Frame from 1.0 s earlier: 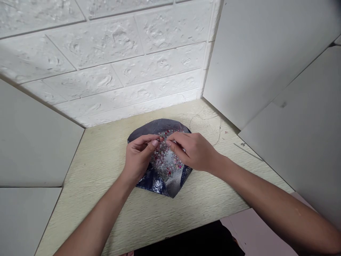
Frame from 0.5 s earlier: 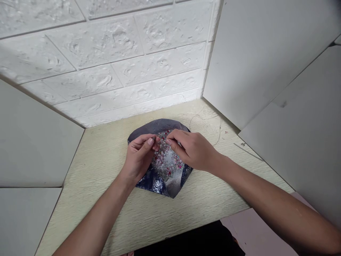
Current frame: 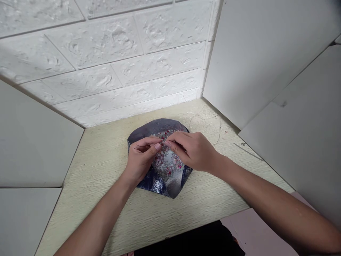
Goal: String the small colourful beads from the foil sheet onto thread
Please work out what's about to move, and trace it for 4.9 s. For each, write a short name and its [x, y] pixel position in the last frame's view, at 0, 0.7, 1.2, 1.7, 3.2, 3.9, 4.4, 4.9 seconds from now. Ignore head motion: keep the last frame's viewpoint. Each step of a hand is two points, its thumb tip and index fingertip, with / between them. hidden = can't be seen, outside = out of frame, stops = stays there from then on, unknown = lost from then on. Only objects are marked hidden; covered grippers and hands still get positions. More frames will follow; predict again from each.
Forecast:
left hand: [162, 147]/[160, 142] [165, 149]/[164, 146] [165, 148]/[164, 147] [166, 147]/[165, 148] [165, 149]/[164, 150] [125, 131]/[123, 134] [115, 134]/[108, 133] [161, 147]/[163, 146]
right hand: [170, 144]/[168, 146] [168, 145]/[168, 149] [167, 145]/[169, 149] [167, 144]/[169, 148] [165, 148]/[166, 151] [168, 144]/[169, 145] [179, 141]/[173, 137] [171, 146]/[160, 149]

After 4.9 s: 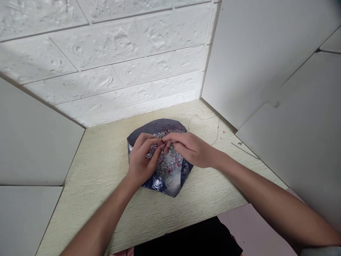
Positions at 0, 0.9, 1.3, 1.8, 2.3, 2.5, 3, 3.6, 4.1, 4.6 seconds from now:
left hand: [161, 146]/[163, 145] [167, 150]/[166, 140] [163, 146]/[165, 146] [164, 143]/[164, 141] [159, 142]/[160, 141] [158, 141]/[157, 142] [158, 138]/[160, 145] [163, 144]/[164, 144] [169, 156]/[172, 154] [162, 142]/[161, 141]
right hand: [170, 145]/[160, 147] [172, 139]/[170, 141] [172, 139]/[171, 141] [171, 140]/[172, 145] [173, 137]/[165, 133] [172, 137]/[165, 133] [169, 140]/[167, 140] [170, 141]/[170, 142] stops

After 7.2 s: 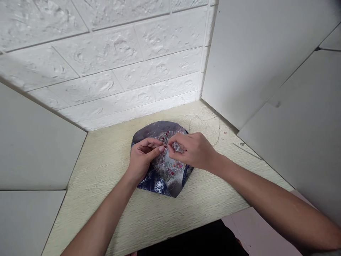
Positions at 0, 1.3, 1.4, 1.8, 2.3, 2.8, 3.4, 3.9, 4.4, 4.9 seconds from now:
thin beading thread: [197, 117] [197, 117] [197, 117] [196, 117] [189, 119] [190, 127] [185, 130] stops
small bead: [164, 146] [161, 142] [161, 143] [162, 143] [163, 146] [162, 145] [161, 146] [161, 145] [161, 146] [155, 145]
left hand: [164, 149]/[161, 145] [161, 145]/[162, 140] [161, 145]/[163, 140] [163, 146]/[164, 141] [164, 149]/[162, 145] [163, 148]/[164, 143] [162, 148]/[163, 143] [163, 149]/[163, 145] [162, 149]/[163, 145] [156, 147]/[162, 143]

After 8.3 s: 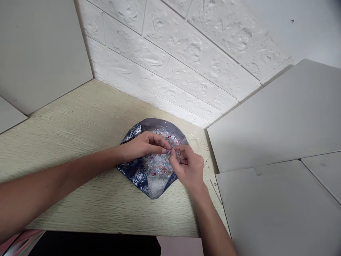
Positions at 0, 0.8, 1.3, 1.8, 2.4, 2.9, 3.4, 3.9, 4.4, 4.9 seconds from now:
left hand: [168, 152]/[171, 151] [166, 146]/[169, 148] [166, 146]/[169, 149] [156, 161]/[161, 162] [163, 144]/[165, 147] [162, 176]/[166, 168] [167, 145]/[168, 147] [170, 145]/[168, 144] stops
right hand: [174, 153]/[175, 153] [177, 152]/[178, 151] [206, 150]/[207, 150] [196, 149]/[197, 148] [193, 148]/[195, 147] [192, 149]/[194, 148] [187, 149]/[188, 147] [179, 152]/[181, 151] stops

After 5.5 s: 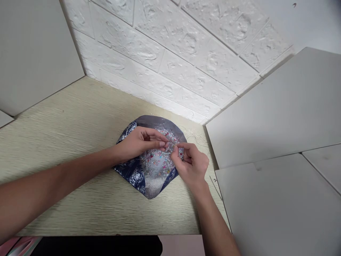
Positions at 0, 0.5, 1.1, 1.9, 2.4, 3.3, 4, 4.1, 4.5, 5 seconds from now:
small bead: hidden hidden hidden hidden hidden hidden [166, 164] [169, 150] [167, 143] [166, 144]
left hand: [167, 146]/[168, 142] [167, 146]/[166, 142] [167, 147]/[168, 144] [167, 151]/[169, 149] [167, 152]/[168, 152] [156, 173]/[159, 178] [165, 162]/[167, 167] [167, 152]/[169, 154] [167, 147]/[168, 143] [167, 147]/[167, 143]
right hand: [176, 149]/[177, 148] [175, 150]/[176, 149] [173, 150]/[174, 151] [169, 151]/[169, 152] [168, 152]/[169, 152] [179, 147]/[180, 146] [178, 148]/[179, 146] [178, 148]/[179, 147] [175, 149]/[176, 149] [175, 149]/[176, 151]

